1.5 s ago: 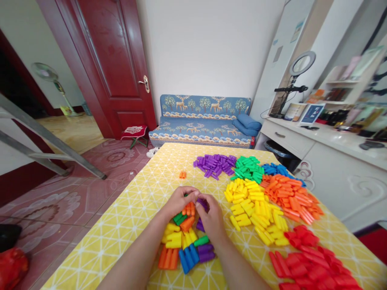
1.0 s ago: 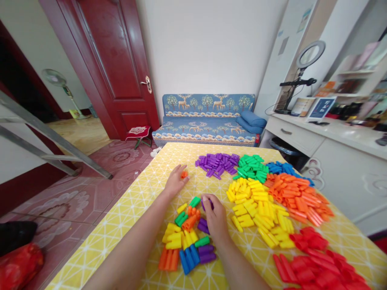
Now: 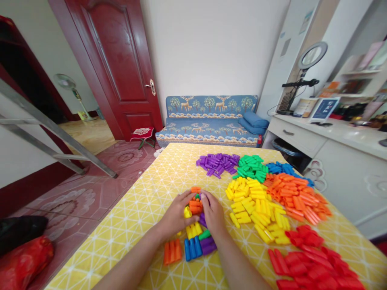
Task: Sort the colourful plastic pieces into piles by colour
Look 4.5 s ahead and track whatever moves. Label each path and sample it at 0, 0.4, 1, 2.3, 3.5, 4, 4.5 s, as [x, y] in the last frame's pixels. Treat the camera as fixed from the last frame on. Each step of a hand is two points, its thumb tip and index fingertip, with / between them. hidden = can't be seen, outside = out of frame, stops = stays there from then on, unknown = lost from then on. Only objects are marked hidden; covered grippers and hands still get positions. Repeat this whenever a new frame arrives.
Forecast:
orange plastic piece: [195, 204] [191, 195] [188, 195] hidden [302, 184] hidden hidden
orange double-tube piece: [196, 209] [193, 203] [187, 207] [188, 194] [189, 196] [185, 195] [183, 195]
green double-tube piece: hidden hidden hidden [178, 197] [177, 198] [172, 198] [175, 206]
yellow single-tube piece: [187, 212] [185, 197] [182, 197] [179, 198] [180, 198] hidden hidden
purple double-tube piece: [205, 199] [203, 199] [201, 216] stops
left hand: [198, 220]/[198, 194] [196, 201]/[196, 192] [195, 197]/[194, 189] [188, 194]/[189, 189] [189, 195]/[191, 190] [187, 193]/[189, 189] [184, 190]/[187, 187]
right hand: [204, 195]/[200, 191] [204, 196]/[200, 191] [196, 205]/[195, 188] unknown

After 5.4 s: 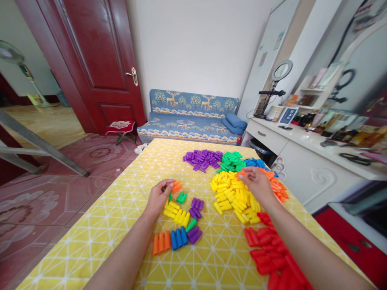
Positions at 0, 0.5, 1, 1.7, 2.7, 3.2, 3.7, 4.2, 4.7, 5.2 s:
orange double-tube piece: [177, 187] [176, 187] [179, 189] [182, 197] [195, 190] [279, 191] [279, 199] [273, 199] stops
left hand: [174, 184]/[175, 182] [174, 184]/[175, 182] [176, 186]/[177, 184] [181, 193]/[181, 190] [182, 192]/[183, 192] [182, 192]/[182, 192] [182, 192]/[182, 192] [182, 192]/[182, 192] [179, 188]/[181, 191] [171, 183]/[177, 183]

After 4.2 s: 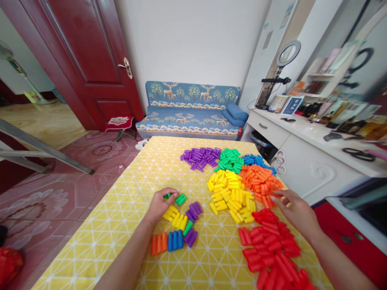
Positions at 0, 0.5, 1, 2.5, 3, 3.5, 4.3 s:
green double-tube piece: [181, 200] [181, 200] [181, 200] [181, 203] [206, 165] [235, 162] hidden
green double-tube piece: [167, 196] [165, 196] [167, 198] [180, 197] stops
left hand: [178, 194]/[179, 194] [175, 191]/[178, 193] [167, 186]/[174, 185] [176, 189]/[180, 188] stops
right hand: [272, 198]/[273, 193] [267, 200]/[272, 195] [183, 215]/[183, 194] [184, 206]/[181, 200] [209, 167]/[210, 165] [239, 164]/[236, 162] [181, 196]/[177, 186]

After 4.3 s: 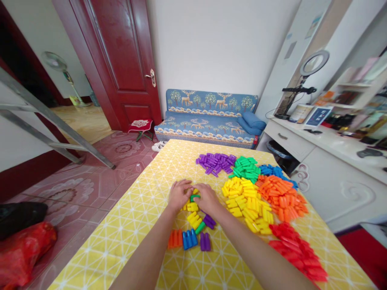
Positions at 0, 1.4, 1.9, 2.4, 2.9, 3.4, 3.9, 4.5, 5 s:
green double-tube piece: [195, 198] [195, 198] [195, 198] [193, 197] [192, 198] [248, 168] [249, 169] hidden hidden
right hand: [196, 197]/[193, 187] [242, 182]/[241, 178] [200, 208]/[196, 201] [194, 203]/[192, 193] [196, 196]/[196, 200] [248, 167]/[246, 167] [249, 169]/[247, 167] [251, 167]/[250, 164] [203, 193]/[195, 186]

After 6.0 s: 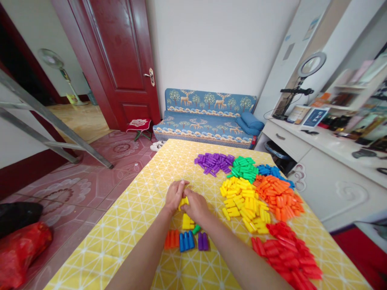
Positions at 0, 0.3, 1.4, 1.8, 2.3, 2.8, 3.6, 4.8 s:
yellow single-tube piece: [209, 186] [218, 182] hidden hidden hidden hidden hidden hidden
yellow triple-tube piece: [184, 202] [212, 184] [218, 192] stops
right hand: [183, 206]/[183, 197] [214, 183]/[212, 180] [232, 184]/[229, 180] [233, 189]/[230, 183] [192, 221]/[187, 218] [193, 215]/[187, 209] [208, 213]/[204, 206] [202, 175]/[202, 177]

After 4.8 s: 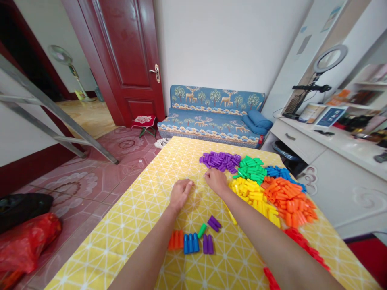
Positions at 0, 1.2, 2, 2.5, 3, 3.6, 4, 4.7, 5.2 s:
purple double-tube piece: [214, 223] [214, 223] [214, 223] [214, 223] [214, 223] [214, 223] [214, 223] [214, 223] [195, 220]
purple double-tube piece: [208, 244] [197, 215] [200, 191] [211, 174] stops
green single-tube piece: [202, 230] [202, 230] [202, 230] [202, 230] [202, 230] [188, 226] [240, 170] hidden hidden
right hand: [208, 175]/[207, 176] [195, 235]/[191, 212] [201, 193]/[201, 191] [207, 183]/[206, 178] [196, 219]/[192, 217] [188, 234]/[186, 229] [238, 173]/[237, 167] [228, 176]/[225, 174] [196, 228]/[194, 216]

